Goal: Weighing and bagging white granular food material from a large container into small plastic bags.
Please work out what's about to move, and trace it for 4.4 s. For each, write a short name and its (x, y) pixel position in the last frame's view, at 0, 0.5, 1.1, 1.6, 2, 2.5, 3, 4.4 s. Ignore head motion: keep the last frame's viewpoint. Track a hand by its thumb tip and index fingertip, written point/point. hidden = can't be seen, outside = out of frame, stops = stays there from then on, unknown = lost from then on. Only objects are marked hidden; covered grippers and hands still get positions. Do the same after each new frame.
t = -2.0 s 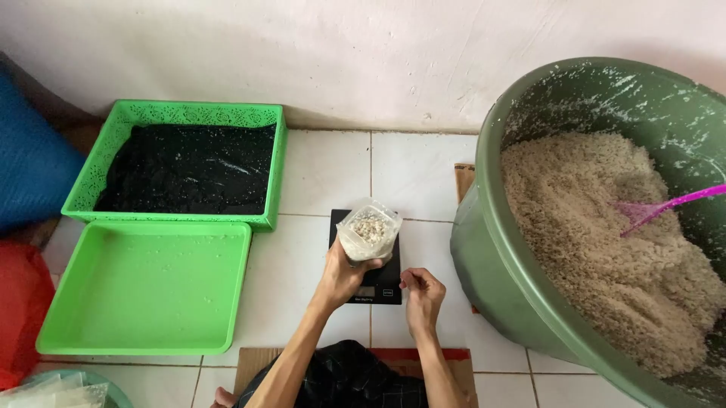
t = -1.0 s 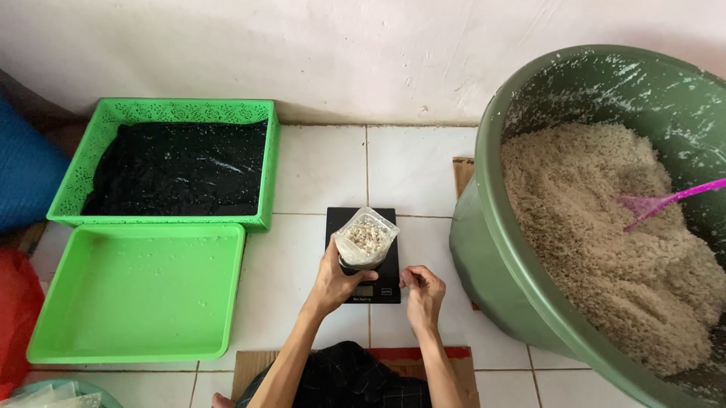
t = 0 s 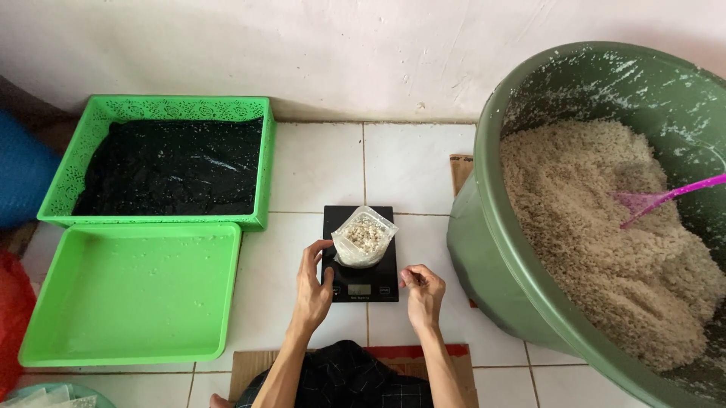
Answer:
left hand: (328, 271)/(330, 242) (326, 265)/(329, 245) (307, 231)/(303, 228) (631, 195)/(666, 136) outside outside (682, 255)/outside (347, 293)/(342, 249)
right hand: (402, 271)/(399, 273) (401, 270)/(399, 279) (456, 279)/(439, 296) (668, 200)/(694, 123) outside outside (707, 186)/outside (379, 300)/(392, 240)

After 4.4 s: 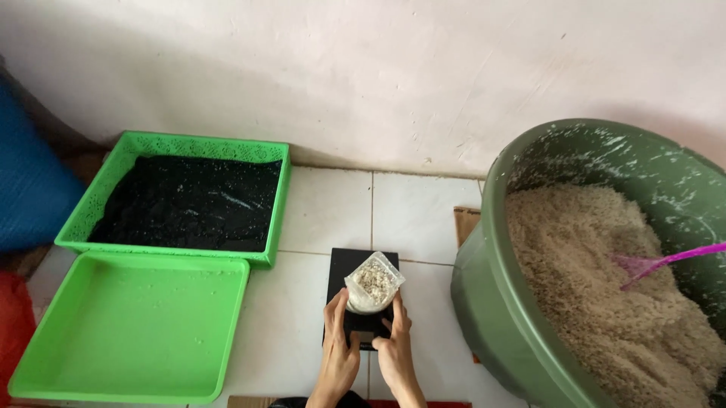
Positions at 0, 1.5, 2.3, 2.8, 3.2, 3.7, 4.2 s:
left hand: (349, 338)/(347, 292) (342, 327)/(346, 282) (376, 321)/(360, 288) (367, 314)/(361, 282) (365, 309)/(356, 281) (372, 317)/(361, 284) (373, 319)/(361, 289)
right hand: (380, 347)/(395, 287) (385, 315)/(401, 288) (399, 343)/(403, 303) (390, 341)/(406, 306) (394, 337)/(403, 304) (398, 329)/(401, 306) (390, 322)/(395, 303)

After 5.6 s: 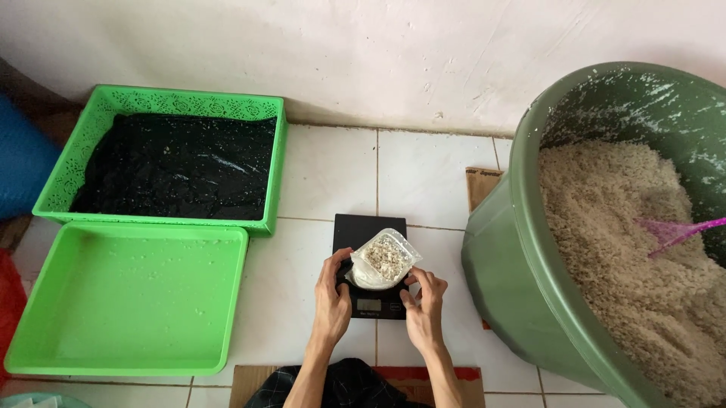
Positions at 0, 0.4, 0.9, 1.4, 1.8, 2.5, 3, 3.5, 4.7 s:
magenta plastic scoop: (686, 230) (686, 230) (686, 230) (686, 230) (686, 230) (686, 230) (686, 230) (693, 229) (700, 216)
left hand: (340, 289)/(351, 252) (341, 288)/(351, 253) (340, 288)/(352, 254) (341, 288)/(352, 254) (341, 288)/(353, 257) (347, 295)/(347, 257) (341, 301)/(340, 257) (343, 291)/(335, 256) (360, 289)/(340, 252)
right hand: (404, 295)/(404, 272) (403, 295)/(403, 273) (406, 297)/(404, 274) (405, 296)/(404, 275) (404, 296)/(403, 275) (434, 307)/(441, 279) (706, 207)/(698, 157) outside outside

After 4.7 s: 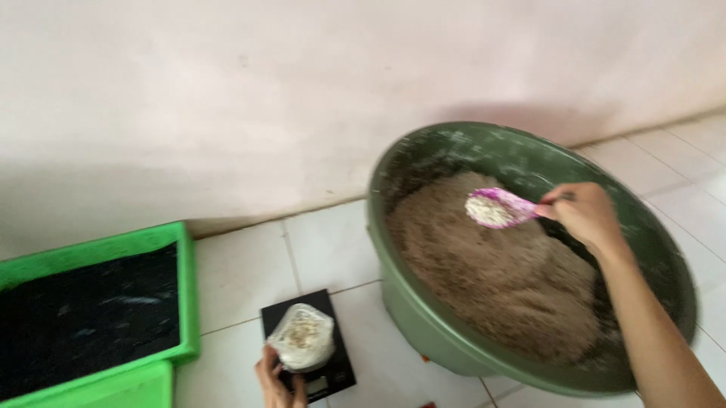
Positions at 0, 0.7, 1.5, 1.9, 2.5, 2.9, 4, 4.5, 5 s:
small clear plastic bag of white granules: (302, 338) (301, 344) (292, 353) (298, 343) stops
magenta plastic scoop: (525, 209) (353, 285) (328, 265) (316, 261) (483, 196) (497, 239) (535, 229) (488, 211) (340, 285)
left hand: (296, 374)/(266, 346) (293, 382)/(268, 345) (282, 387)/(266, 342) (275, 387)/(260, 343) (279, 377)/(264, 349) (283, 381)/(266, 354) stops
right hand: (543, 209)/(539, 205) (360, 273)/(361, 264) (278, 307)/(277, 274) (262, 311)/(254, 268) (493, 194)/(476, 150) (504, 235)/(491, 216) (553, 224)/(558, 196) (499, 205)/(505, 173) (355, 270)/(334, 231)

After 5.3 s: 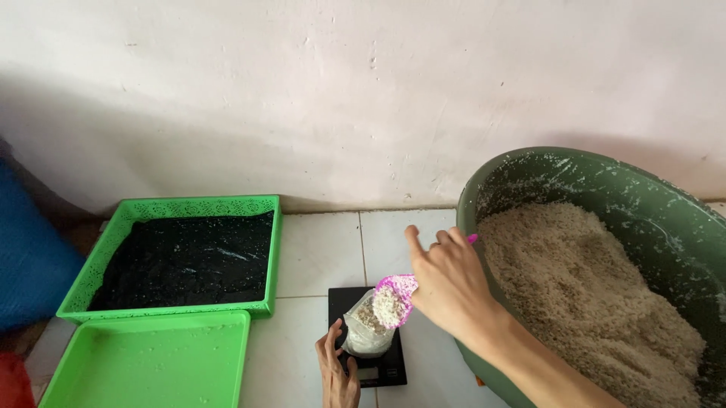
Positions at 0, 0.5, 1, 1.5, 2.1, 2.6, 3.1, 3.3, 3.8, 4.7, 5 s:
magenta plastic scoop: (408, 289) (407, 254) (396, 256) (462, 256) (592, 299) (603, 295) stops
left hand: (346, 360)/(340, 320) (345, 357)/(339, 322) (347, 357)/(340, 321) (347, 361)/(342, 334) (352, 349)/(334, 324) (345, 356)/(345, 331) (343, 329)/(347, 326) (349, 323)/(351, 321) (350, 320)/(351, 324) (360, 322)/(356, 315) (354, 322)/(358, 322)
right hand: (428, 280)/(412, 225) (371, 279)/(369, 240) (361, 290)/(353, 237) (456, 250)/(480, 204) (600, 294)/(600, 250) (425, 309)/(412, 300) (402, 316)/(398, 318) (402, 319)/(397, 322) (405, 319)/(402, 321) (405, 328)/(408, 323) (386, 366)/(395, 319)

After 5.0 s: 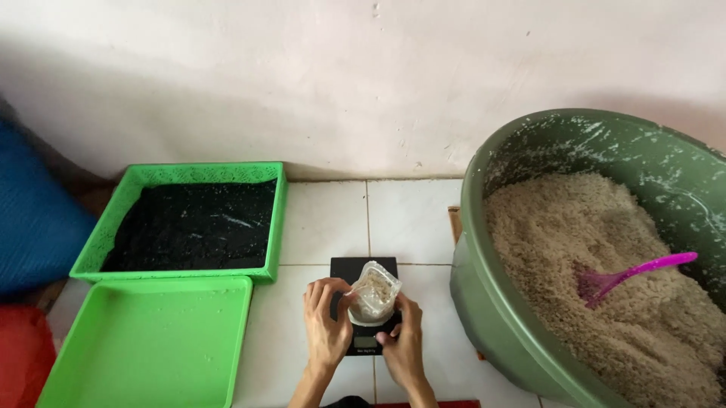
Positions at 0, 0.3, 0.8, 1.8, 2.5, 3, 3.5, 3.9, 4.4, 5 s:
small clear plastic bag of white granules: (373, 295) (374, 296) (374, 296) (368, 298) (368, 298) (366, 301) (365, 302) (362, 303) (373, 301) (420, 319)
left hand: (347, 295)/(350, 296) (347, 294)/(348, 293) (353, 294)/(354, 292) (356, 306)/(360, 269) (344, 302)/(356, 267) (347, 301)/(349, 273) (347, 298)/(347, 270) (339, 311)/(347, 277) (361, 275)/(355, 290) outside
right hand: (382, 338)/(394, 292) (362, 330)/(385, 293) (361, 322)/(383, 295) (360, 324)/(380, 295) (379, 320)/(398, 285) (392, 279)/(381, 273) (390, 276)/(361, 274) (386, 286)/(383, 289) (400, 295)/(381, 275) outside

